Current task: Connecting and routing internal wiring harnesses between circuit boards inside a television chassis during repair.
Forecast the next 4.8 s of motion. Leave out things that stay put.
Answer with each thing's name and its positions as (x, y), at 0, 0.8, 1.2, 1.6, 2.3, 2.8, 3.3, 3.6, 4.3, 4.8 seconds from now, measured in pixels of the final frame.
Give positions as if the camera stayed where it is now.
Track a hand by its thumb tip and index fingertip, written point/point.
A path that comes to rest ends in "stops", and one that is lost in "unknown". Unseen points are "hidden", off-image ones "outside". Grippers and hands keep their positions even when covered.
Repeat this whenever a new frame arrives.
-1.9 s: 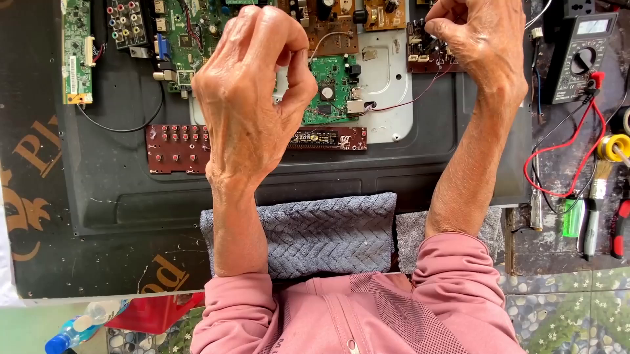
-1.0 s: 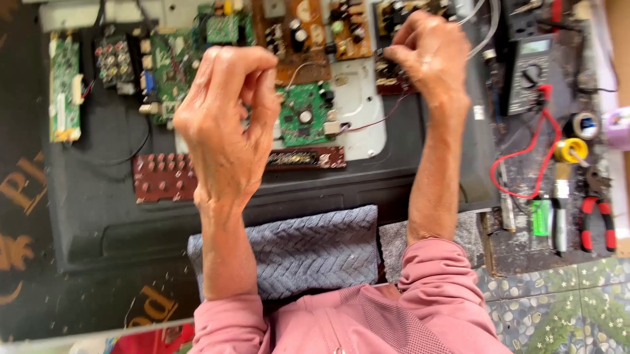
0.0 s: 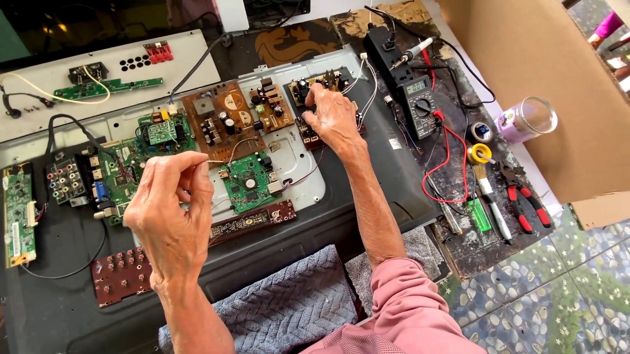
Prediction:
left hand: (202, 161)/(205, 161) (211, 161)/(216, 162) (198, 164)/(208, 167) (198, 160)/(199, 173) (184, 163)/(191, 167) (191, 161)/(197, 164) (195, 160)/(201, 161) (204, 159)/(208, 160) (204, 160)/(206, 161) (210, 160)/(213, 161)
right hand: (306, 114)/(311, 106) (307, 111)/(308, 112) (303, 111)/(307, 113) (303, 112)/(308, 114) (301, 117)/(313, 116) (301, 122)/(316, 123) (306, 118)/(315, 119) (305, 119)/(317, 120) (306, 117)/(324, 119) (314, 118)/(324, 115)

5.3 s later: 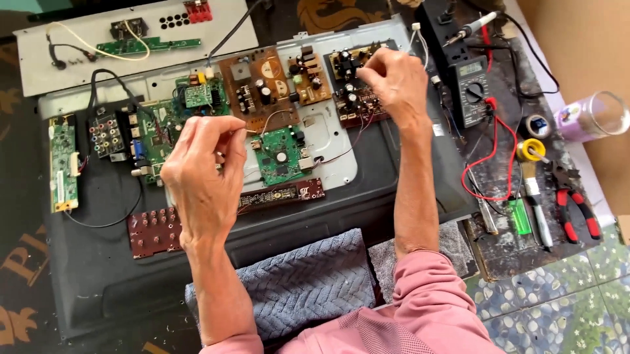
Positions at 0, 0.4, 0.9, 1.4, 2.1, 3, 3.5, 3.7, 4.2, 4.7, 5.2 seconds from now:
right hand: (358, 66)/(365, 74) (348, 80)/(352, 82) (348, 86)/(350, 87) (347, 87)/(350, 85) (346, 87)/(349, 85) (346, 88)/(349, 84) (342, 88)/(347, 84) (344, 86)/(347, 84) (345, 86)/(349, 84) (363, 68)/(364, 69) (354, 71)/(355, 66)

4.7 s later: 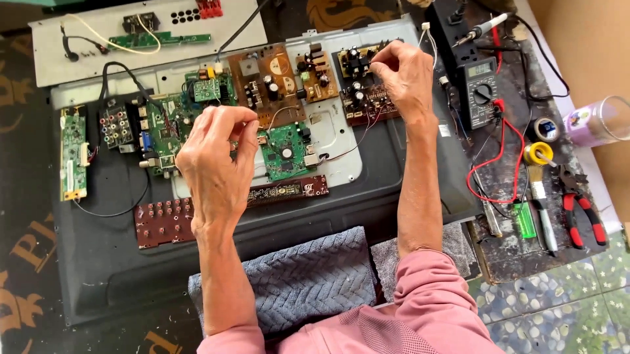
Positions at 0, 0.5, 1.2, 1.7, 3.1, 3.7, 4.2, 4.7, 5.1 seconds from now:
short black cable with white connector: (454, 109) (454, 109) (454, 109) (454, 109) hidden (440, 104) (463, 72) (354, 157) (328, 147)
left hand: (249, 120)/(254, 124) (253, 118)/(254, 120) (245, 130)/(236, 125) (254, 135)/(245, 126) (257, 126)/(257, 131) (266, 127)/(266, 133) (299, 143)/(299, 133) (344, 169)/(336, 169) (327, 152)/(318, 155)
right hand: (373, 65)/(373, 66) (364, 68)/(364, 62) (491, 82)/(493, 81) (485, 49)/(480, 49) (448, 95)/(443, 101) (447, 99)/(451, 77) (454, 71)/(447, 68) (357, 159)/(345, 155) (328, 166)/(324, 135)

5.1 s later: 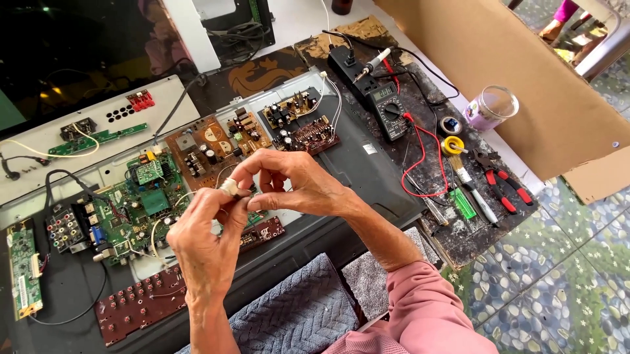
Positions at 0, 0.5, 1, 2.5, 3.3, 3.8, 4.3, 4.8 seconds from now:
short black cable with white connector: (245, 193) (180, 191) (183, 184) (188, 181) (144, 195) outside hidden hidden
left hand: (248, 197)/(241, 202) (207, 188)/(202, 185) (202, 187)/(196, 190) (201, 192)/(206, 195) (159, 199)/(172, 185) outside unknown
right hand: (247, 208)/(236, 184) (211, 204)/(214, 200) (214, 199)/(207, 190) (214, 177)/(208, 181) (225, 171)/(218, 169) unknown

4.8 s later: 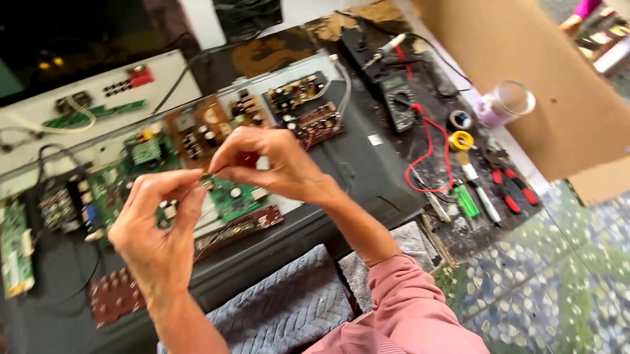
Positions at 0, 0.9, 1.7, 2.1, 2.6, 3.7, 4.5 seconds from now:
left hand: (197, 181)/(197, 176) (177, 179)/(174, 183) (98, 201)/(100, 194) (104, 203)/(104, 194) (102, 207)/(104, 200) (100, 204)/(108, 201) (118, 190)/(119, 188)
right hand: (217, 174)/(211, 172) (228, 143)/(229, 140) (221, 176)/(226, 175) (223, 196)/(234, 196) (239, 181)/(242, 183) (259, 202)/(251, 198) (261, 195)/(253, 194)

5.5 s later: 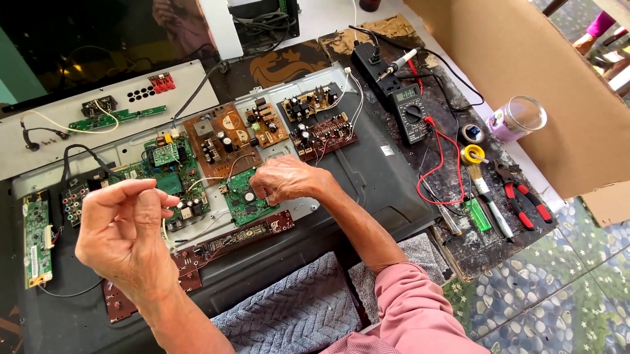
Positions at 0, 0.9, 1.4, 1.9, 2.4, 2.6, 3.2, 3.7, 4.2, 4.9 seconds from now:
left hand: (147, 186)/(146, 186) (158, 186)/(156, 185) (205, 181)/(208, 183) (168, 193)/(177, 199) (157, 189)/(173, 197) (167, 185)/(177, 186) (157, 192)/(177, 195) (158, 191)/(157, 178) (167, 188)/(166, 178) (174, 186)/(173, 174)

